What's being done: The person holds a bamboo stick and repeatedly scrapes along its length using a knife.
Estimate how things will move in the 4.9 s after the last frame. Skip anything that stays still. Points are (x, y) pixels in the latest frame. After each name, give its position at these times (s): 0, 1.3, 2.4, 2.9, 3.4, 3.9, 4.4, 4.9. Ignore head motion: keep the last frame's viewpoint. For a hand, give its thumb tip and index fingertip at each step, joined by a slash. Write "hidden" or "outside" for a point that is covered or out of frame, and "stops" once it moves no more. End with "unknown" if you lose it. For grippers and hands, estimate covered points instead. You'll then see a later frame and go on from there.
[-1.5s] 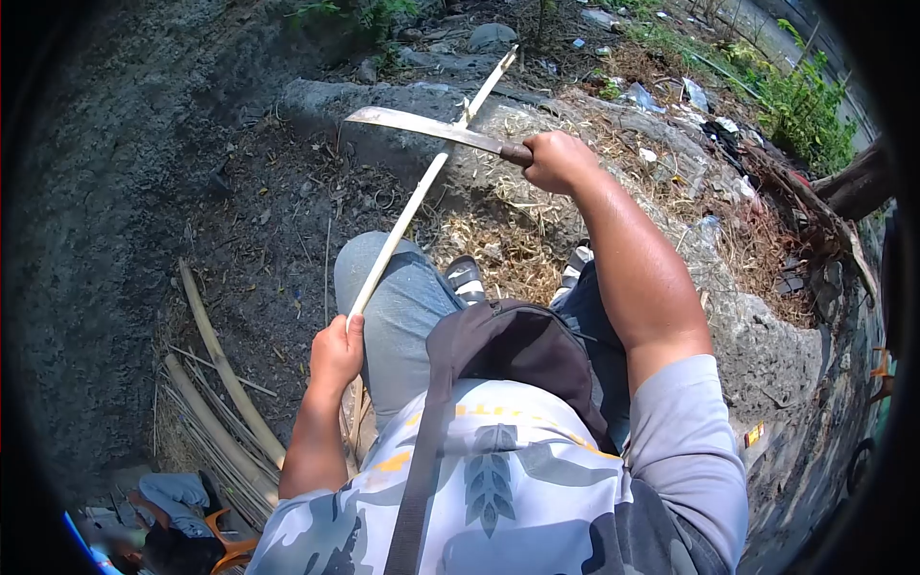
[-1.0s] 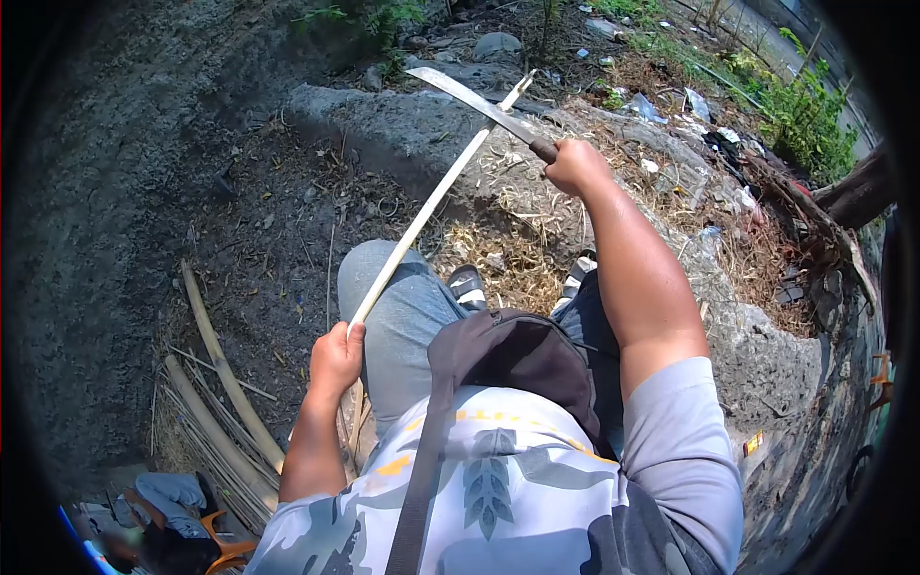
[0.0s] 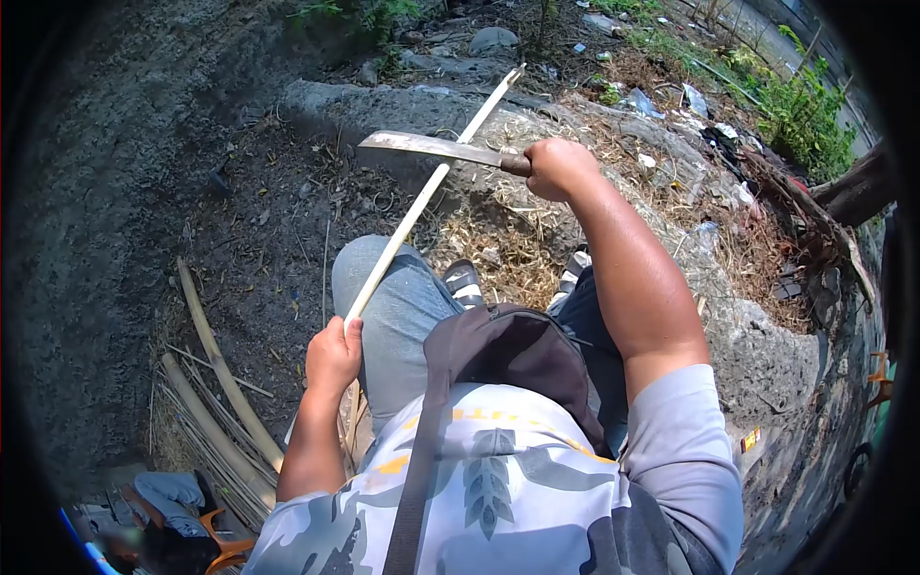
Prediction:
machete with dark handle: (448, 148) (459, 131) (424, 173) (481, 135) (410, 208) (444, 131) (479, 110) (447, 123)
right hand: (541, 179)/(534, 170) (548, 168)/(546, 162) (525, 185)/(519, 178) (568, 170)/(563, 157) (517, 196)/(508, 190) (527, 180)/(527, 169) (562, 156)/(565, 150) (536, 166)/(531, 158)

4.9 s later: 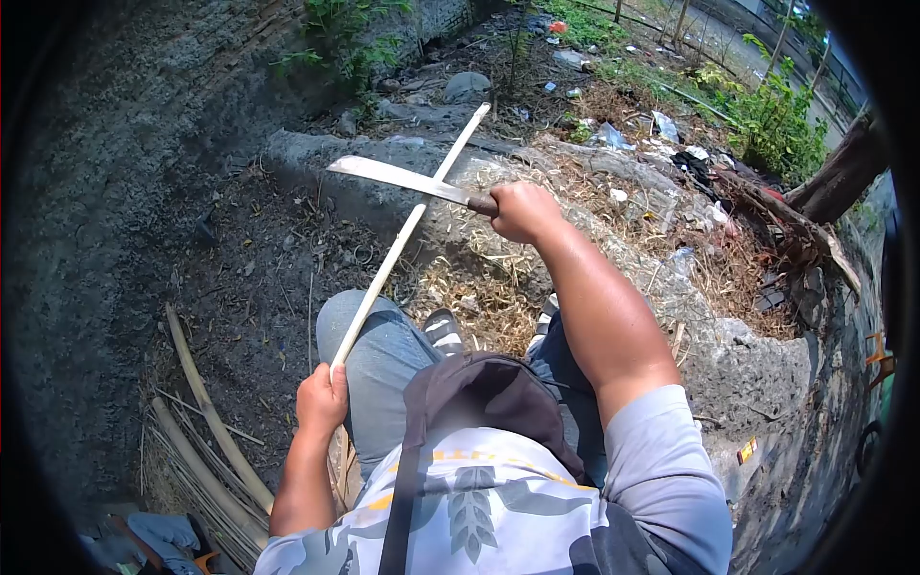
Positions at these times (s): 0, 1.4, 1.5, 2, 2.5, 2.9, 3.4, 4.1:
machete with dark handle: (417, 181) (470, 166) (461, 161) (407, 222) (487, 125) (438, 171) (439, 152) (389, 226)
right hand: (502, 218)/(498, 210) (535, 208)/(540, 198) (529, 208)/(534, 198) (493, 237)/(502, 218) (510, 194)/(528, 192) (492, 223)/(508, 210) (492, 217)/(509, 203) (487, 253)/(482, 242)

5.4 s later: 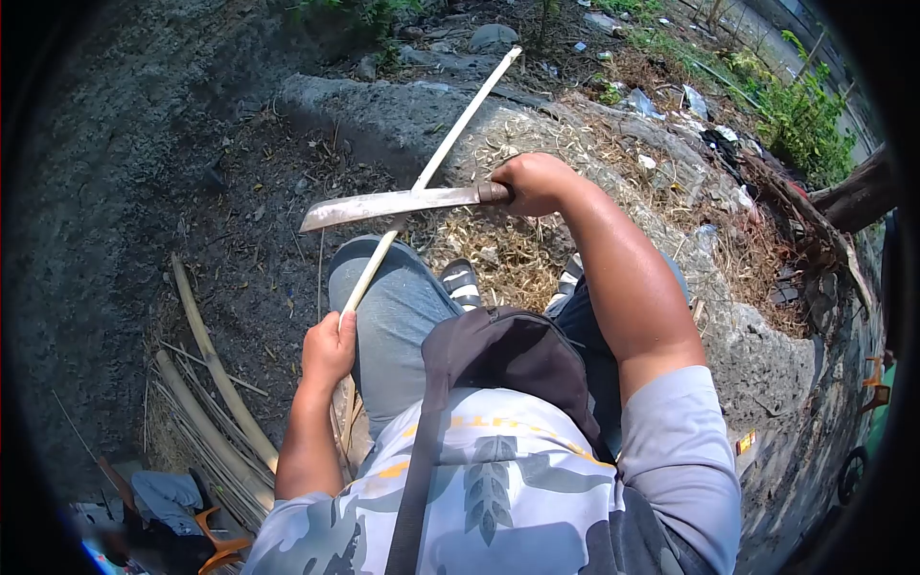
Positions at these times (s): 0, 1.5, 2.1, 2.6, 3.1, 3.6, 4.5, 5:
machete with dark handle: (405, 201) (444, 134) (409, 200) (404, 200) (435, 141) (455, 135) (489, 107) (413, 178)
right hand: (516, 208)/(505, 197) (531, 182)/(526, 172) (510, 213)/(505, 200) (508, 212)/(502, 204) (521, 190)/(520, 179) (531, 193)/(538, 178) (534, 178)/(546, 163) (496, 217)/(501, 196)

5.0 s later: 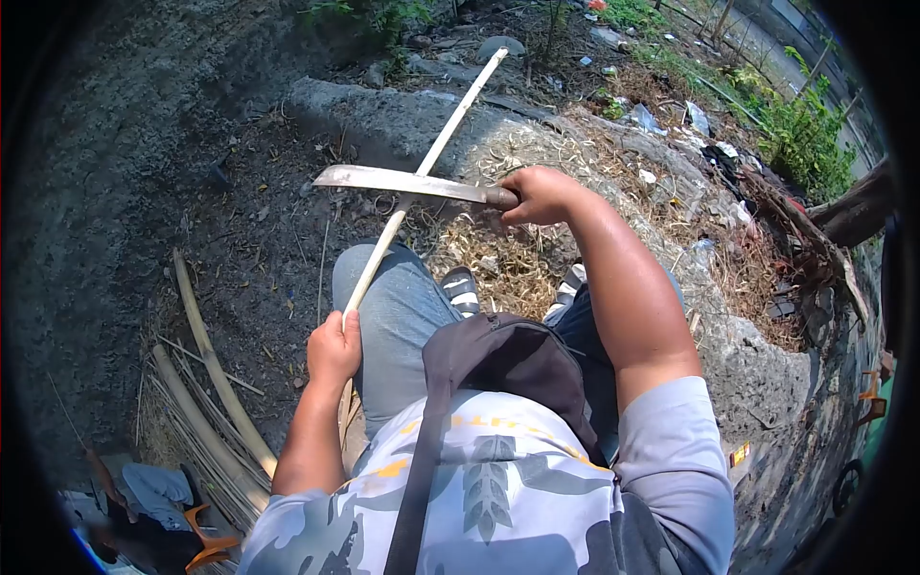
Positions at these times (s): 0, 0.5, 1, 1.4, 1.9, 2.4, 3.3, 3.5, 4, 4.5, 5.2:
machete with dark handle: (420, 184) (411, 186) (496, 120) (398, 215) (450, 139) (414, 211) (399, 206) (400, 203) (420, 171) (504, 122) (505, 111)
pale shaved bamboo stick: (414, 185) (416, 185) (422, 197) (422, 187) (428, 188) (421, 184) (416, 183) (415, 182) (418, 185) (423, 196) (429, 199)
right hand: (499, 225)/(504, 206) (502, 224)/(498, 210) (543, 185)/(551, 177) (492, 225)/(492, 213) (526, 196)/(529, 186) (517, 229)/(511, 218) (501, 230)/(492, 220) (506, 223)/(496, 214) (514, 214)/(509, 203) (548, 192)/(557, 185) (552, 183)/(553, 174)

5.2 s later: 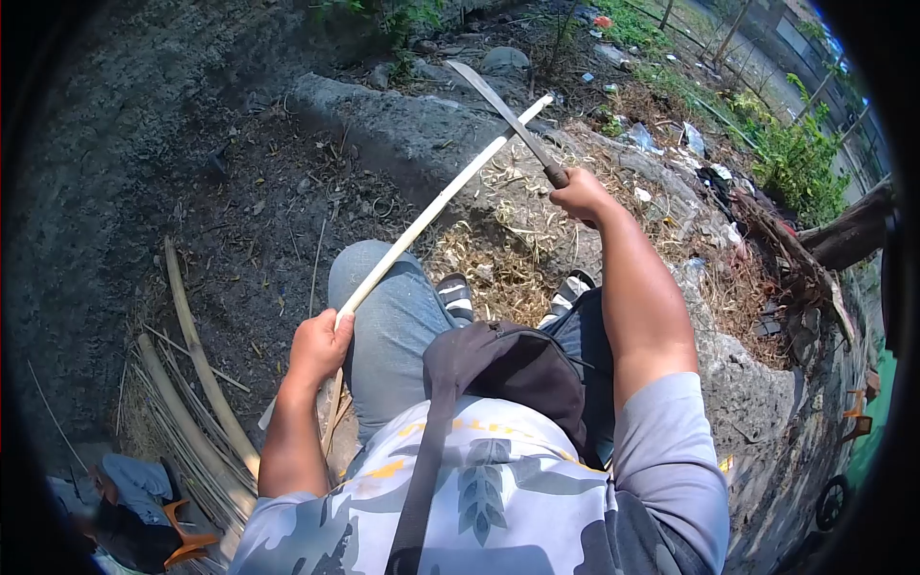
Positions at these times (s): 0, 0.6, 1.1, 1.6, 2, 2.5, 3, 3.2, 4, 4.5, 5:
machete with dark handle: (516, 124) (477, 126) (531, 83) (468, 80) (520, 73) (438, 162) (435, 181) (449, 156) (453, 130) (424, 171) (498, 76)
pale shaved bamboo stick: (437, 204) (383, 203) (343, 192) (311, 178) (351, 176) (436, 152) (436, 159) (436, 156) (418, 152) (423, 146) (435, 128)
left hand: (351, 315)/(335, 334) (299, 343)/(296, 369) (278, 362)/(282, 382) (278, 347)/(285, 370) (305, 349)/(311, 371) (338, 316)/(340, 340) (343, 317)/(340, 344) (338, 321)/(333, 347) (317, 315)/(308, 344) (329, 317)/(319, 344) (337, 318)/(324, 344)
right hand: (556, 197)/(557, 188) (554, 196)/(550, 182) (559, 171)/(572, 162) (529, 182)/(542, 163) (571, 162)/(577, 154) (549, 196)/(549, 182) (550, 214)/(543, 200) (560, 205)/(554, 190) (529, 198)/(549, 183) (515, 218)/(536, 196) (560, 171)/(581, 161)

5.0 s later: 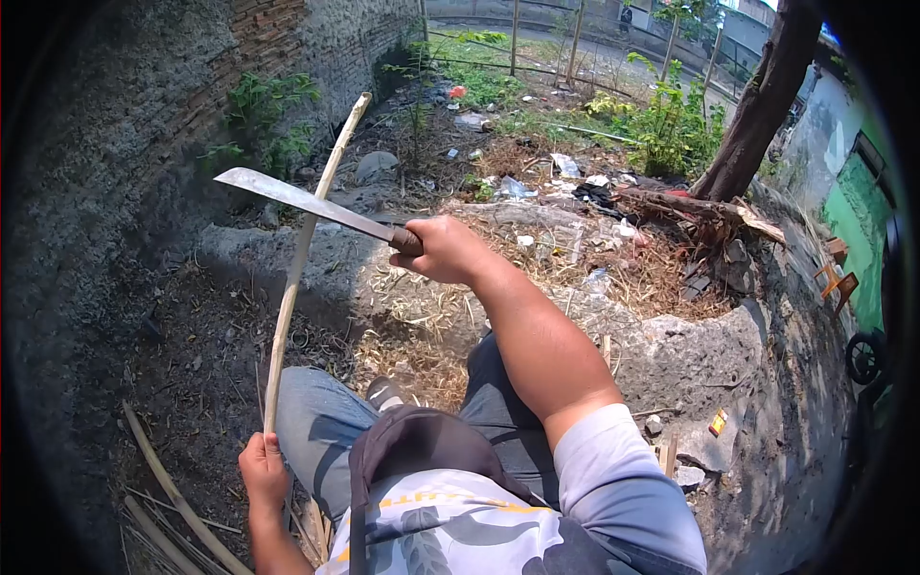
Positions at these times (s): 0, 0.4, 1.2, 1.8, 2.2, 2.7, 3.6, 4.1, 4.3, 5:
machete with dark handle: (323, 208) (300, 290) (321, 241) (297, 299) (280, 315) (287, 323) (301, 310) (297, 336) (308, 271) (318, 265)
pale shaved bamboo stick: (299, 263) (318, 269) (322, 286) (318, 280) (313, 270) (313, 279) (312, 292) (314, 294) (315, 298) (308, 302)
left hand: (271, 432)/(271, 457) (282, 427)/(281, 451) (288, 439)/(285, 462) (287, 431)/(286, 451) (289, 423)/(288, 444) (292, 426)/(292, 446) (288, 434)/(285, 451) (291, 432)/(291, 448) (288, 437)/(288, 453) (284, 438)/(285, 451)
right hand: (393, 264)/(411, 247) (384, 293)/(393, 274) (400, 273)/(410, 258) (389, 291)/(393, 281) (375, 298)/(380, 288) (377, 304)/(382, 293) (386, 302)/(395, 287) (383, 313)/(384, 299) (386, 290)/(397, 277) (394, 286)/(405, 268)

